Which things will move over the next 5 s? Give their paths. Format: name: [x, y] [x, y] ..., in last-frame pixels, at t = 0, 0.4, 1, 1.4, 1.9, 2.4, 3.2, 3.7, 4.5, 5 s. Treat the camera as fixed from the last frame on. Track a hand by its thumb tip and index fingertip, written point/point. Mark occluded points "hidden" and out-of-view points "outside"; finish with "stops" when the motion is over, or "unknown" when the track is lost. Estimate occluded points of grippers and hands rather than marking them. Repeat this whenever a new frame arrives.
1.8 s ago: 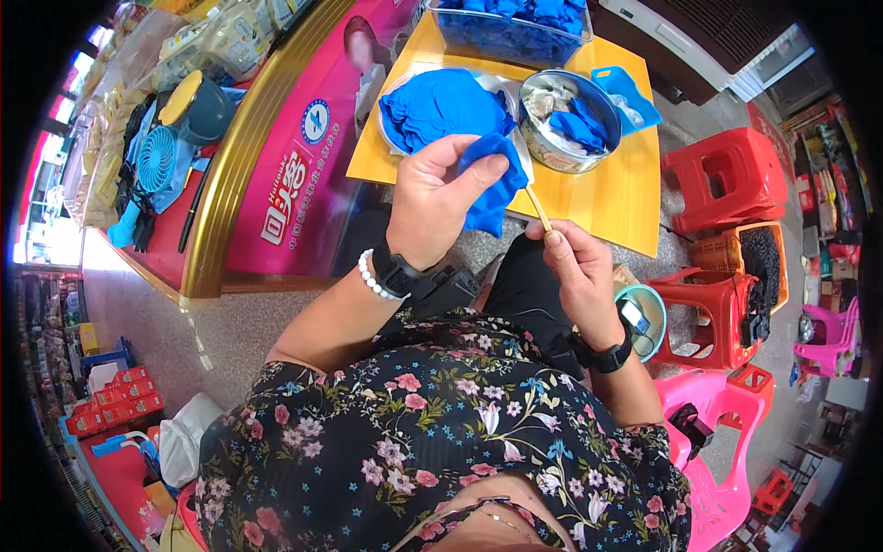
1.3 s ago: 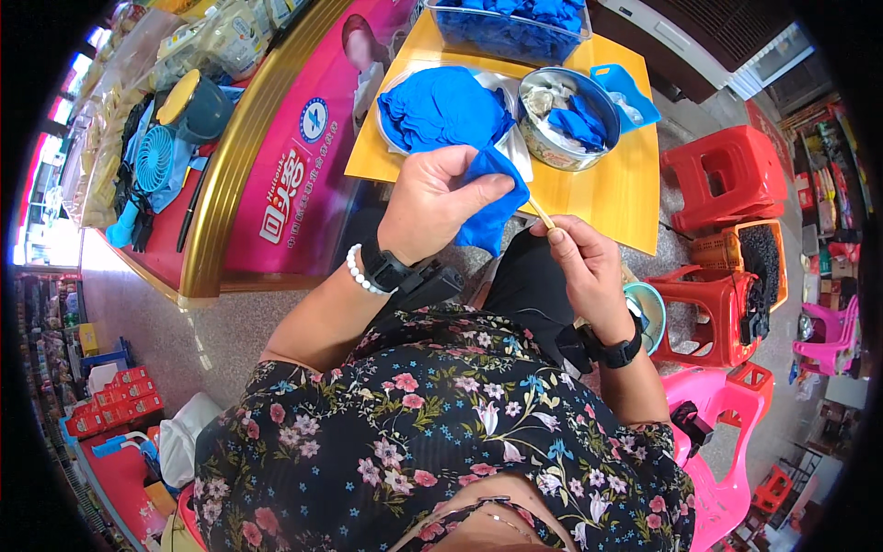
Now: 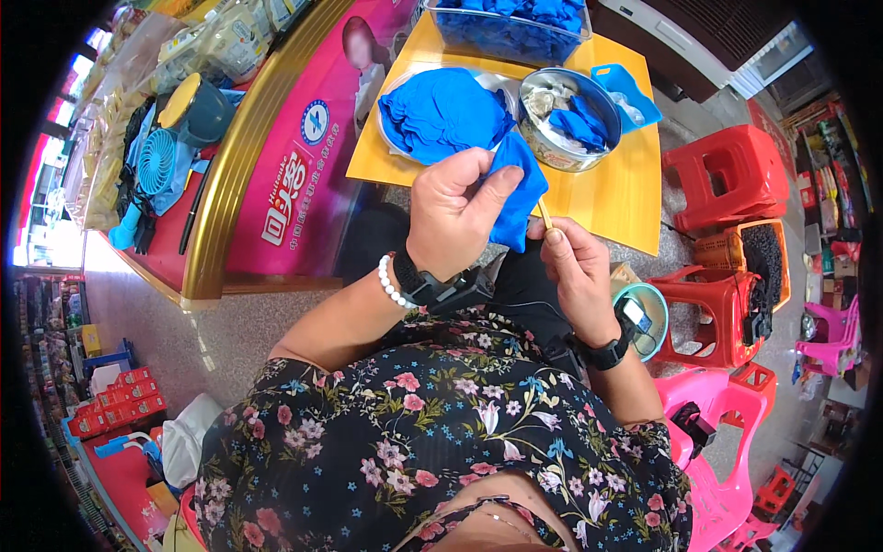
blue fabric piece: [519, 190] [495, 202] [496, 187] [485, 183] [492, 180] [500, 203] [493, 203] [502, 204] [510, 172] [509, 184]
thin wooden stick: [545, 214] [535, 216] [534, 213] [530, 212] [536, 208] [544, 217] [535, 223] [525, 237] [540, 219] [546, 204]
left hand: [512, 174]/[493, 193] [502, 166]/[512, 150] [489, 151]/[497, 147] [459, 128]/[487, 130] [498, 154]/[500, 141] [518, 179]/[516, 179] [516, 188]/[516, 176] [522, 215]/[522, 204] [503, 188]/[505, 176] [499, 173]/[500, 154]
right hand: [550, 231]/[532, 235] [545, 236]/[531, 235] [544, 237]/[526, 237] [547, 240]/[533, 238] [549, 236]/[534, 237] [554, 236]/[535, 240] [545, 238]/[529, 240] [535, 247]/[529, 244] [551, 233]/[539, 233] [554, 220]/[542, 218]

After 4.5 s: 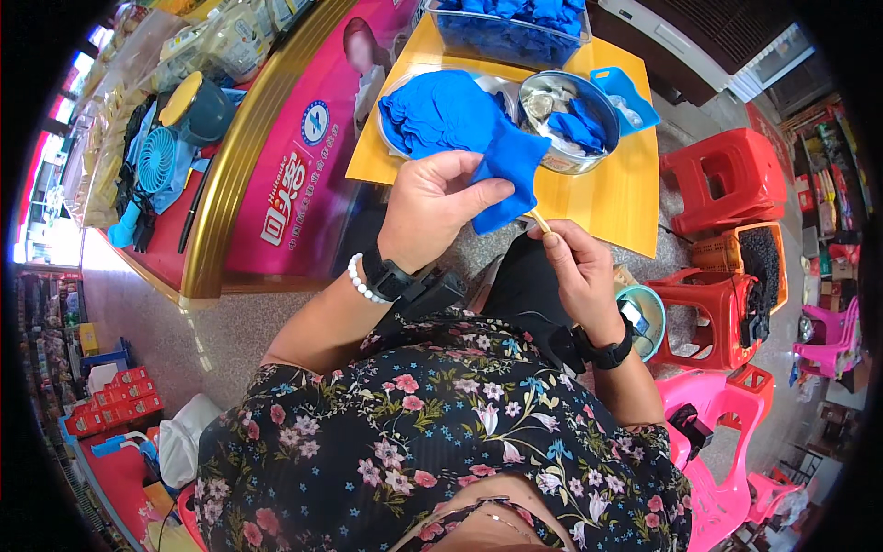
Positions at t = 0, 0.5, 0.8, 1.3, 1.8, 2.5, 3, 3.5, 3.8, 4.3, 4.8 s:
blue fabric piece: [510, 174] [509, 186] [502, 202] [500, 202] [507, 190] [517, 191] [514, 184] [496, 198] [503, 197] [501, 193] [491, 182]
left hand: [503, 189]/[506, 177] [499, 174]/[501, 156] [495, 173]/[485, 182] [497, 178]/[478, 189] [501, 171]/[504, 167] [510, 175]/[498, 173] [510, 173]/[498, 170] [500, 177]/[506, 163] [527, 207]/[526, 205] [524, 199]/[520, 197] [479, 145]/[481, 137]
right hand: [550, 235]/[538, 234] [553, 222]/[542, 219] [550, 230]/[541, 226] [552, 226]/[542, 223] [549, 234]/[532, 232] [543, 232]/[525, 231] [544, 227]/[526, 224] [548, 239]/[534, 242] [534, 243]/[520, 243] [528, 239]/[512, 239] [538, 231]/[520, 237]

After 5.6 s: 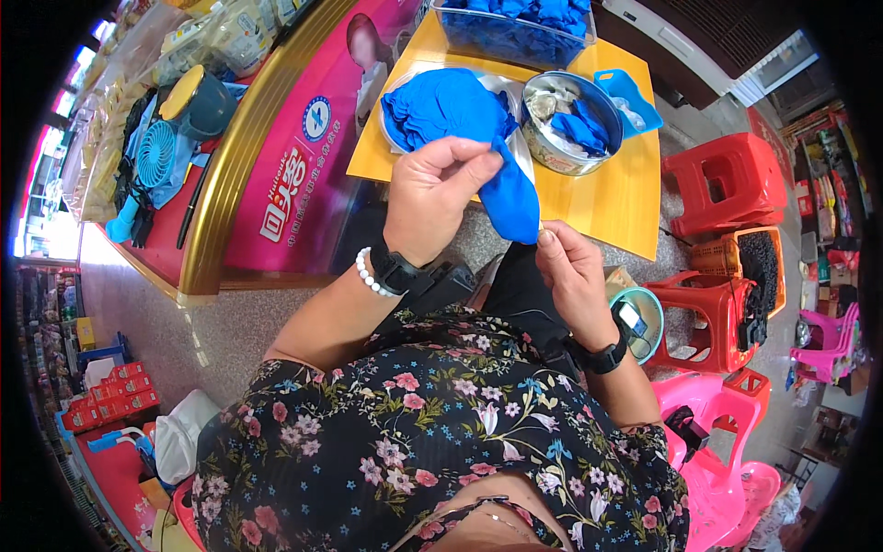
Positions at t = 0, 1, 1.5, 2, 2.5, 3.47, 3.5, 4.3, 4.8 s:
blue fabric piece: [509, 195] [506, 196] [507, 192] [511, 196] [494, 217] [513, 213] [521, 219] [507, 178] [509, 187]
thin wooden stick: [541, 226] [542, 228] [538, 222] [535, 226] [533, 230] [512, 242] [506, 245] [539, 206] [542, 209]
left hand: [492, 157]/[494, 151] [483, 153]/[492, 139] [493, 156]/[496, 139] [497, 162]/[496, 159] [505, 176]/[504, 179] [510, 206]/[515, 197] [515, 218]/[517, 208] [496, 168]/[487, 126] [492, 163]/[493, 156]
right hand: [542, 233]/[526, 235] [542, 237]/[530, 235] [539, 232]/[523, 228] [538, 232]/[520, 231] [549, 246]/[546, 241] [535, 254]/[532, 252] [532, 256]/[529, 252] [550, 231]/[536, 233] [551, 233]/[533, 240]

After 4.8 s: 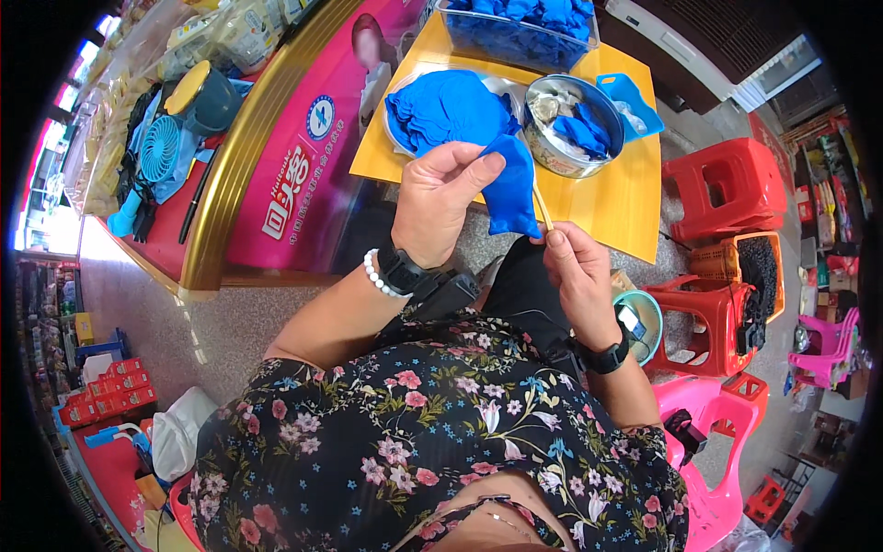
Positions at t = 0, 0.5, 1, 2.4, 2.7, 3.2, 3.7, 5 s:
blue fabric piece: [512, 188] [515, 194] [512, 197] [508, 212] [512, 220] [534, 194] [518, 204] [483, 218]
thin wooden stick: [544, 210] [544, 215] [550, 210] [538, 230] [537, 239] [560, 221] [553, 222] [529, 245]
left hand: [496, 163]/[496, 157] [506, 167]/[513, 156] [511, 174]/[518, 166] [517, 186]/[518, 183] [519, 193]/[519, 191] [527, 215]/[534, 201] [476, 150]/[500, 162] [501, 171]/[510, 167]
right hand: [552, 234]/[535, 241] [552, 235]/[534, 244] [560, 235]/[545, 241] [546, 245]/[535, 248] [548, 253]/[538, 258] [565, 235]/[545, 242] [561, 235]/[558, 225] [550, 259]/[545, 254]

